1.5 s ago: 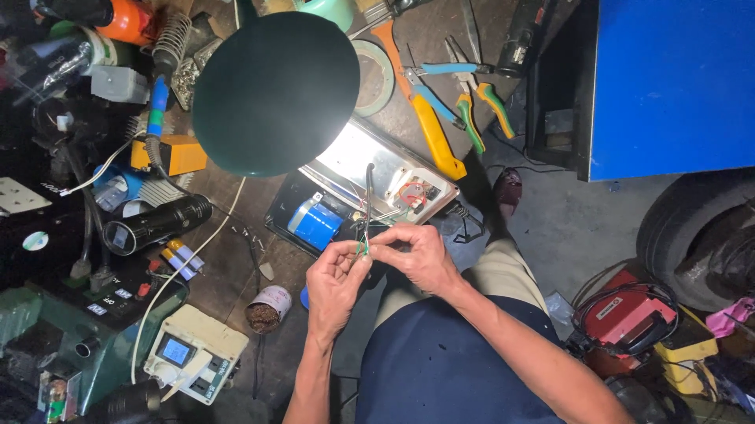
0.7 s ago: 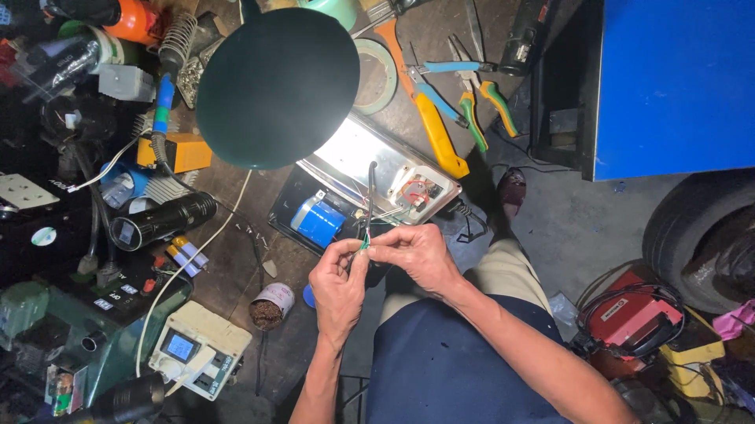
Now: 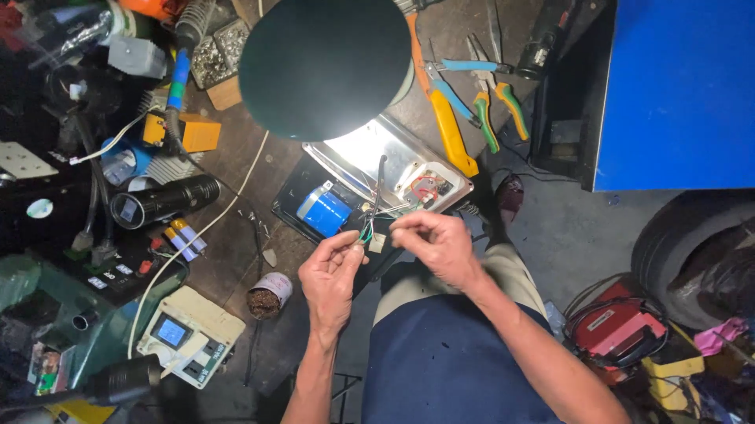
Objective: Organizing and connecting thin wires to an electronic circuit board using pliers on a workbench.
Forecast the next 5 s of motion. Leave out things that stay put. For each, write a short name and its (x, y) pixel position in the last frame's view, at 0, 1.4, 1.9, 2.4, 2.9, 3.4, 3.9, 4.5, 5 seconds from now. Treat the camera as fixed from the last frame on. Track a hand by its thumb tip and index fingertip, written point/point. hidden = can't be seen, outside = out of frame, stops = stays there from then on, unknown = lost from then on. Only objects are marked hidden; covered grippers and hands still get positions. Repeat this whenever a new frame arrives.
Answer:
bundle of thin green, white and red wires: (368, 231) (356, 231) (354, 233) (357, 235) stops
left hand: (361, 247)/(357, 232) (350, 234)/(346, 222) (345, 241)/(347, 229) (358, 248)/(352, 232) (351, 244)/(354, 232) (352, 242)/(352, 229) (347, 244)/(346, 235) (354, 243)/(354, 234) (346, 242)/(349, 231)
right hand: (393, 233)/(390, 225) (367, 230)/(360, 224) (357, 231)/(356, 227) (356, 232)/(361, 228) (364, 236)/(357, 227) (357, 239)/(351, 231) (362, 236)/(357, 234) (359, 233)/(367, 232) (355, 234)/(366, 233)

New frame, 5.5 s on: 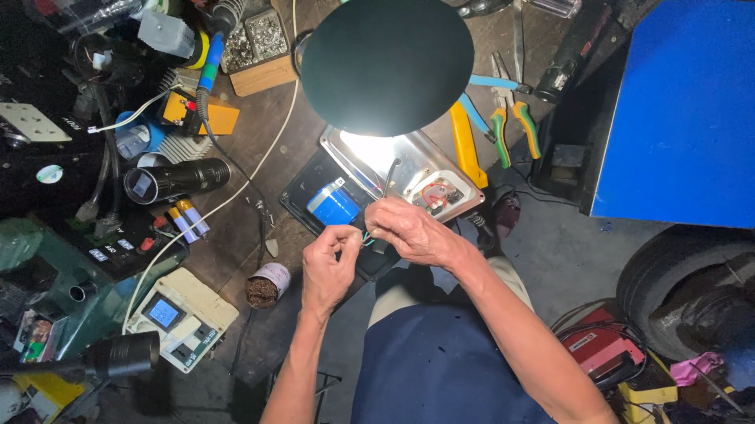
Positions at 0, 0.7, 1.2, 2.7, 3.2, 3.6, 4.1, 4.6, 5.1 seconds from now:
left hand: (354, 237)/(360, 234) (354, 248)/(362, 238) (357, 246)/(361, 236) (360, 244)/(363, 238) (369, 248)/(371, 242) (370, 245)/(377, 245) (352, 228)/(358, 229) (366, 251)/(352, 231) (366, 251)/(373, 242)
right hand: (365, 232)/(377, 234) (367, 233)/(378, 234) (368, 232)/(372, 232) (378, 224)/(373, 225) (377, 231)/(376, 226) (379, 232)/(386, 208) (380, 232)/(387, 207) (386, 234)/(384, 210) (384, 240)/(384, 215)

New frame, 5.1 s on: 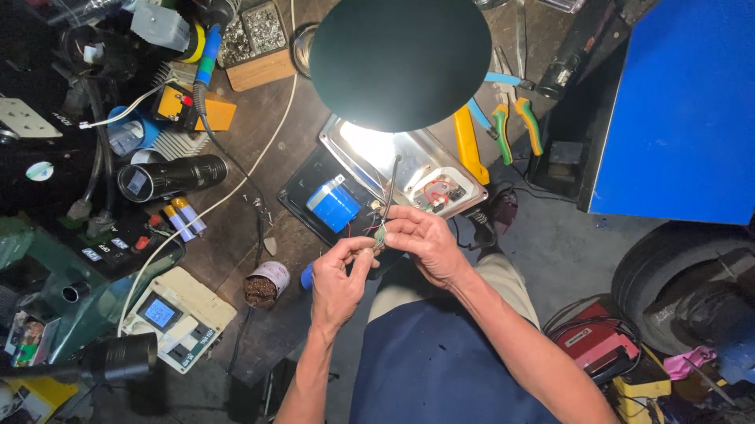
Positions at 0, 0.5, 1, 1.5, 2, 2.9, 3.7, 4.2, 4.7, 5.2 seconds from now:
blue-handled cutting pliers: (484, 93) (484, 93) (484, 93) (484, 93) (484, 93) (484, 93) (484, 93) (484, 93) (484, 93) (494, 120)
left hand: (368, 251)/(375, 241) (378, 247)/(382, 239) (376, 248)/(378, 244) (375, 246)/(378, 242) (375, 245)/(379, 239) (376, 247)/(378, 246) (380, 238)/(381, 232) (381, 238)/(382, 235) (376, 238)/(381, 240) (371, 236)/(378, 239)
right hand: (385, 239)/(385, 213) (383, 238)/(390, 210) (382, 242)/(386, 211) (380, 243)/(384, 212) (379, 237)/(384, 214) (383, 226)/(387, 212) (385, 228)/(389, 210) (395, 231)/(393, 211) (523, 139)/(527, 130) (488, 128)/(508, 77)

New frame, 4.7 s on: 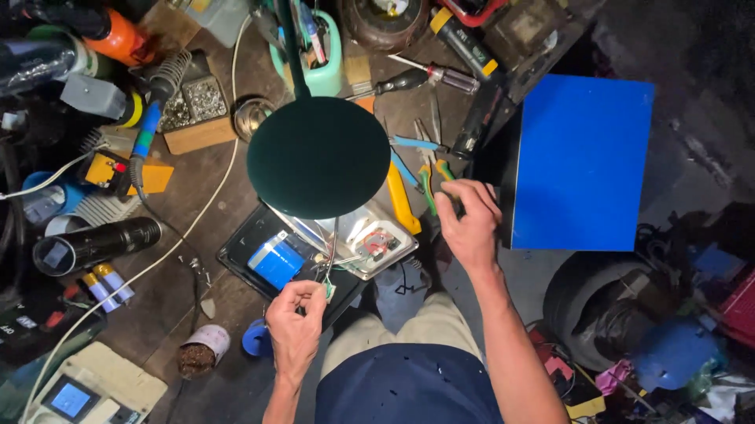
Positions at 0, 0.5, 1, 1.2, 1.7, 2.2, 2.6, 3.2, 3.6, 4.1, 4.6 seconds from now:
blue-handled cutting pliers: (403, 153) (416, 178) (431, 206) (380, 311) (353, 304) (351, 307) (348, 308) (346, 308) (346, 309) (343, 307) (340, 306)
right hand: (442, 195)/(444, 187) (414, 184)/(425, 143) (442, 207)/(429, 171) (359, 324)/(361, 299) (344, 309)/(352, 324) (341, 310)/(346, 321) (338, 309)/(346, 326) stops

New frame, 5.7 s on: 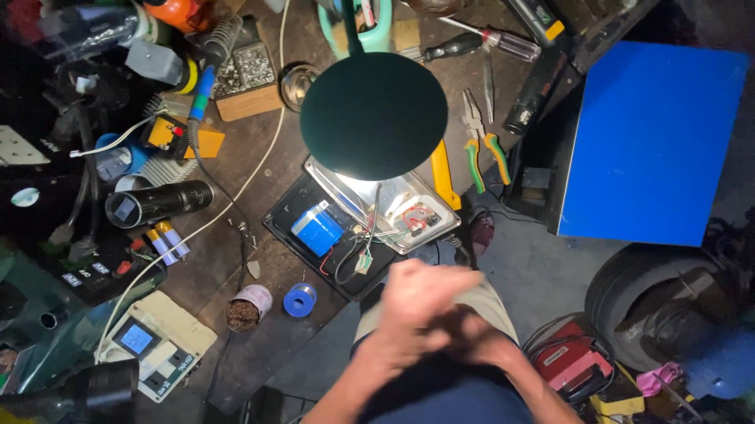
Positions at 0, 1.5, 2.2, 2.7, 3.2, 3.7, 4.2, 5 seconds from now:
bundle of thin green, white and red wires: (365, 256) (369, 256) (368, 256) (369, 255) (366, 259) (370, 264) (376, 262) (380, 257)
blue-handled cutting pliers: hidden (388, 277) (386, 277) (385, 280) (429, 258) (402, 240) (406, 230) (412, 226)
left hand: (446, 318)/(476, 281) (363, 267)/(365, 263) (361, 264)/(365, 267) (361, 261)/(363, 267) (357, 266)/(361, 272) (357, 274)/(358, 270) (370, 260)/(377, 255) (378, 249)/(378, 249)
right hand: (454, 331)/(449, 330) (379, 279)/(381, 271) (374, 277)/(376, 273) (381, 281)/(380, 286) (413, 258)/(405, 251) (375, 249)/(380, 246) (377, 246)/(383, 238) (376, 239)/(383, 230)

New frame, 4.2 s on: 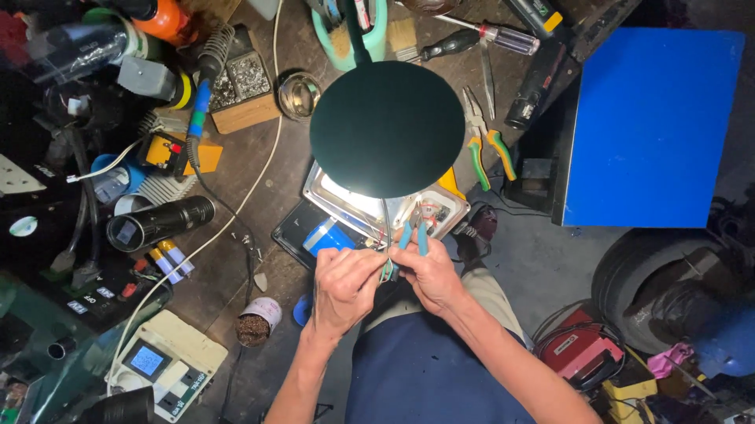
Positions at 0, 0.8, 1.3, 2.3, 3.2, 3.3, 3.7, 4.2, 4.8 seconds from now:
bundle of thin green, white and red wires: (388, 266) (392, 262) (399, 262) (404, 259) (406, 257) (406, 255) (407, 240) (405, 238) (399, 241)
blue-handled cutting pliers: (415, 232) (421, 227) (420, 255) (424, 264) (425, 258) (427, 258) (421, 258) (422, 253) (414, 244)
left hand: (381, 265)/(389, 259) (389, 253)/(389, 253) (404, 244)/(403, 242) (400, 248)/(404, 243) (400, 244)/(406, 242) (405, 247)/(409, 239) (415, 249)/(403, 238) (410, 244)/(399, 236) (404, 226)/(397, 224)
right hand: (387, 250)/(392, 242) (386, 243)/(392, 233) (403, 258)/(408, 247) (420, 266)/(414, 251) (415, 258)/(415, 251) (413, 256)/(414, 253) (411, 254)/(417, 268) (411, 249)/(418, 267) (395, 234)/(402, 252)

